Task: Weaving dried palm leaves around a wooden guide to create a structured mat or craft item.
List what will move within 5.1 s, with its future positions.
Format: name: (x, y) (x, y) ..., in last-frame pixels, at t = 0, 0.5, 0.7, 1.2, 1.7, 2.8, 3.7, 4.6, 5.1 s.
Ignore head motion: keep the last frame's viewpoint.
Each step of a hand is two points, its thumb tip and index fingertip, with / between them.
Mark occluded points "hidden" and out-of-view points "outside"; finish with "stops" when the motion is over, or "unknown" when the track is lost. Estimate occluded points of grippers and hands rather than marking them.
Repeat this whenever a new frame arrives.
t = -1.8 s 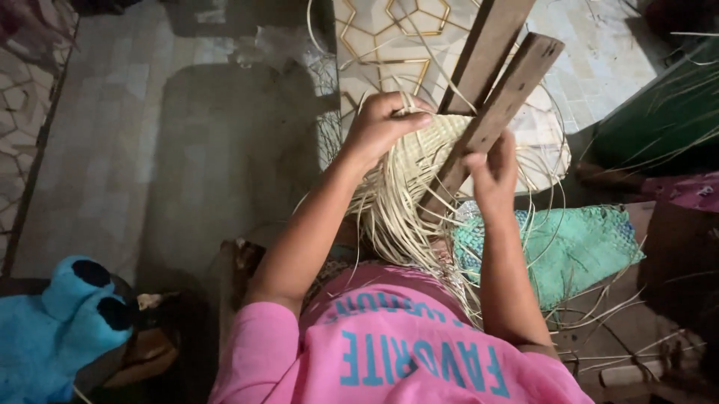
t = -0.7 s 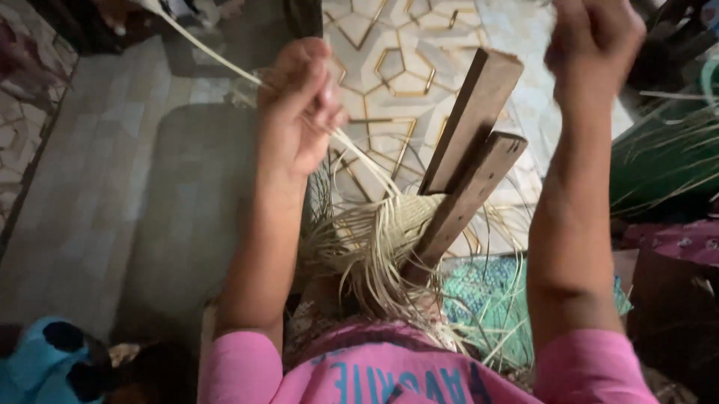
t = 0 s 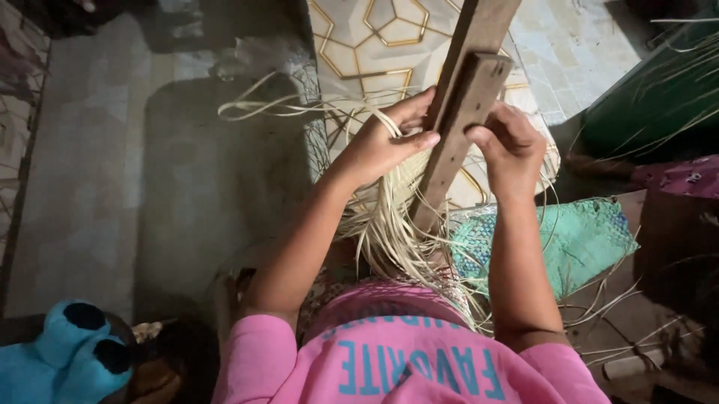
short wooden slat with nail holes: (457, 143) (461, 167) (462, 164) (462, 171) (449, 157) (463, 155) (489, 140) (483, 143) (509, 132)
long wooden plank: (474, 39) (471, 40) (468, 33) (466, 36) (463, 22) (467, 34) (450, 44) hidden hidden
left hand: (434, 143)/(433, 90) (421, 146)/(424, 140) (423, 137)/(424, 138) (375, 156)/(355, 131) (457, 108)/(444, 48) (436, 114)/(423, 91) (442, 138)/(438, 63) (435, 125)/(436, 98) (444, 132)/(456, 88)
right hand: (466, 128)/(482, 103) (470, 117)/(463, 89) (462, 113)/(455, 82) (477, 118)/(469, 65) (481, 111)/(500, 59) (442, 160)/(464, 106) (581, 363)/(581, 367) (550, 341)/(547, 327) (625, 384)/(626, 388)

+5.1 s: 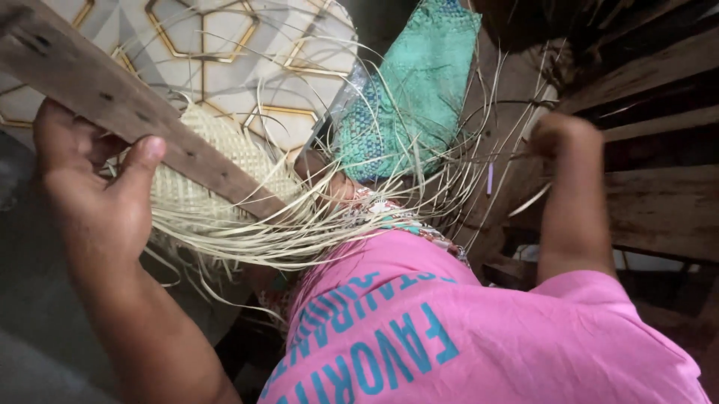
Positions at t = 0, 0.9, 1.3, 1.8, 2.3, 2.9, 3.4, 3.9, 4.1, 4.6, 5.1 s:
short wooden slat with nail holes: (152, 123) (159, 155) (155, 158) (151, 156) (163, 139) (165, 138) (171, 139) (169, 134) (171, 138) (153, 146) (140, 139)
long wooden plank: hidden outside outside (5, 31) (7, 17) outside (4, 7) (11, 5) (11, 13) (27, 91) outside
woven palm leaf piece with loose strands: (208, 180) (208, 180) (222, 200) (213, 201) (212, 196) (204, 205) (213, 202) (199, 202) (197, 206) (198, 213) (186, 212)
thin dark tying strip: (532, 198) hidden hidden hidden hidden hidden hidden (251, 140) (250, 144) (238, 151) hidden
left hand: (153, 141)/(87, 91) (159, 157)/(99, 117) (155, 165)/(77, 107) (151, 165)/(80, 98) (165, 148)/(102, 113) (169, 151)/(93, 111) (165, 140)/(138, 170) (167, 148)/(125, 100) (163, 150)/(113, 93) (157, 161)/(116, 117) (152, 160)/(85, 84)
right hand: (534, 155)/(537, 156) (407, 57)/(384, 33) (200, 138)/(182, 126) (196, 134)/(200, 122) (205, 63)/(182, 46) (140, 100)/(121, 109) (162, 75)/(162, 85) (211, 110)/(228, 101) (206, 106)/(224, 107) (187, 116)/(204, 116) (178, 128)/(181, 135)

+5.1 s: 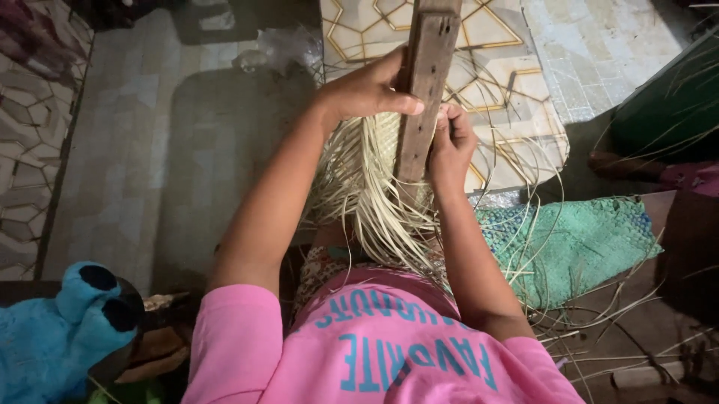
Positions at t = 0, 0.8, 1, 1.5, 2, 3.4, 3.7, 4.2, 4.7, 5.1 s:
short wooden slat with nail holes: (425, 99) (422, 104) (421, 102) (422, 100) (420, 106) (413, 112) (414, 110) (403, 110) stops
long wooden plank: (436, 6) (441, 9) (442, 9) (441, 6) (443, 2) outside outside (419, 3) stops
woven palm leaf piece with loose strands: (380, 155) (377, 157) (376, 155) (376, 153) (375, 153) (367, 170) stops
left hand: (421, 113)/(435, 55) (419, 115)/(439, 59) (418, 114)/(441, 78) (415, 115)/(436, 77) (420, 113)/(432, 76) (401, 175)/(409, 189) (383, 133)/(397, 106) (364, 93)/(366, 85) (373, 74)/(364, 90) (371, 57)/(374, 81)
right hand: (439, 112)/(434, 117) (438, 139)/(417, 140) (437, 134)/(424, 139) (436, 126)/(423, 121) (443, 142)/(440, 148) (396, 127)/(386, 132) (393, 129)/(387, 131) (452, 129)/(441, 134) (441, 132)/(454, 114) (441, 141)/(436, 146)

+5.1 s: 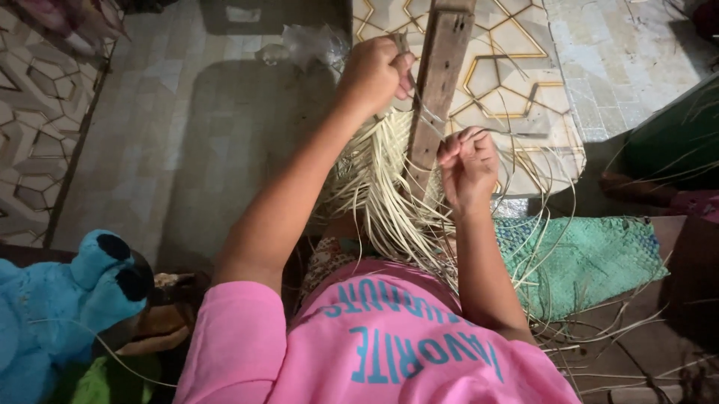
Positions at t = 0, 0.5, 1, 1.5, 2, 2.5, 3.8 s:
thin dark tying strip: (433, 119) (435, 125) (431, 113) (435, 107) (463, 123) (457, 119) (440, 115)
left hand: (406, 53)/(406, 77) (406, 66)/(402, 88) (424, 74)/(422, 83) (433, 72)/(437, 74) (441, 102)/(444, 109) (431, 96)/(430, 105) (414, 61)/(416, 69)
right hand: (466, 140)/(461, 144) (433, 133)/(459, 135) (429, 116)/(454, 134) (432, 98)/(457, 110) (436, 124)/(455, 128) (472, 119)/(481, 128) (469, 121)/(477, 126)

